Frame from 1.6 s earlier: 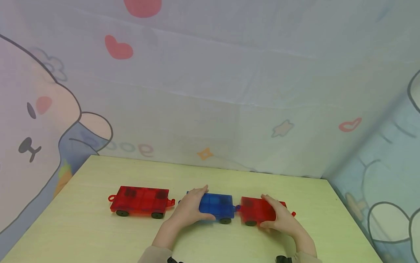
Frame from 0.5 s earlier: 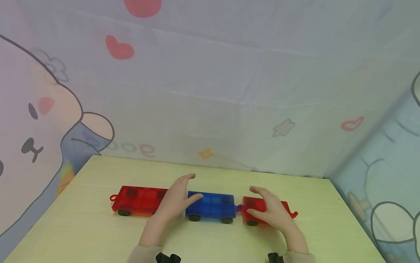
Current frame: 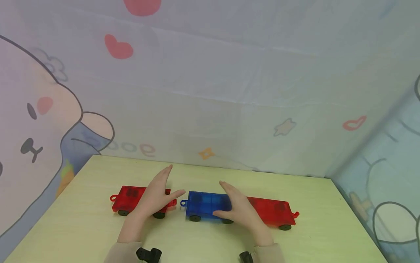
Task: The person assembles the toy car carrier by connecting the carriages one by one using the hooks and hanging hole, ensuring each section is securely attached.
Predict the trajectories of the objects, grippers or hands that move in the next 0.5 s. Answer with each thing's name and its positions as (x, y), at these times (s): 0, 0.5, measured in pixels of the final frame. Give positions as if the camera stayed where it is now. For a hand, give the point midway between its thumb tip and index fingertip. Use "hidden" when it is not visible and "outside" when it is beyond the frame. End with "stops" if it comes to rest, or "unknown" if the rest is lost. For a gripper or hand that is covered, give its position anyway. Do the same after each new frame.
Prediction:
left hand: (180, 176) (165, 189)
right hand: (215, 193) (204, 198)

